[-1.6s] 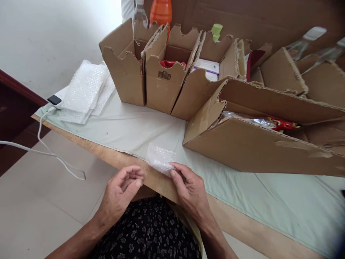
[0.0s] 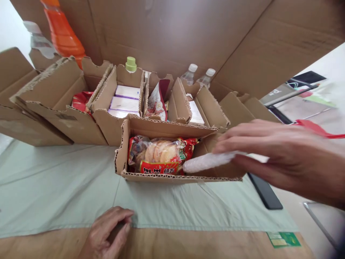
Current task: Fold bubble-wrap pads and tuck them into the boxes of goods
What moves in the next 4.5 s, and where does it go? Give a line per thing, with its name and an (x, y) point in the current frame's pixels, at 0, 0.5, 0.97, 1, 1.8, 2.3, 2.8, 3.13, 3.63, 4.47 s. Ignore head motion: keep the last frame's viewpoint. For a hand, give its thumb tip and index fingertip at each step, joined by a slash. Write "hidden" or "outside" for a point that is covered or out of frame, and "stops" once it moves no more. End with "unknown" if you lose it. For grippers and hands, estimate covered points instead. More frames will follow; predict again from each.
folded bubble-wrap pad: (210, 161) (186, 173) (193, 167) (193, 167) (178, 195) (207, 244) hidden hidden hidden hidden
cardboard box with red rice-cracker bag: (175, 153) (175, 153) (175, 153) (175, 153) (150, 199) (199, 234) (250, 238) (288, 215) (266, 190) (257, 175)
right hand: (233, 146)/(229, 149) (184, 165)/(191, 171) (233, 183)/(234, 171) (233, 183)/(234, 171) (173, 221)/(177, 226) unknown

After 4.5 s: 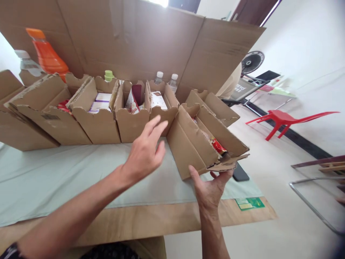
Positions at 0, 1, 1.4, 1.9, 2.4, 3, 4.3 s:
cardboard box with red rice-cracker bag: (204, 142) (195, 127) (195, 122) (194, 121) (194, 121) (190, 118) (190, 118)
cardboard box with white and brown carton: (161, 106) (161, 106) (161, 106) (161, 106) (161, 106) (161, 106) (191, 187)
left hand: (159, 142)/(167, 124) (164, 120)/(168, 118) (172, 128)/(179, 113) (181, 148)/(180, 133) (178, 141)/(180, 129) (167, 190)/(177, 178) (139, 195)/(136, 166)
right hand: (188, 166)/(228, 158) (183, 153)/(198, 142) (185, 153)/(189, 142) (236, 126)/(218, 125) (233, 131)/(220, 129) (228, 140)/(224, 136) unknown

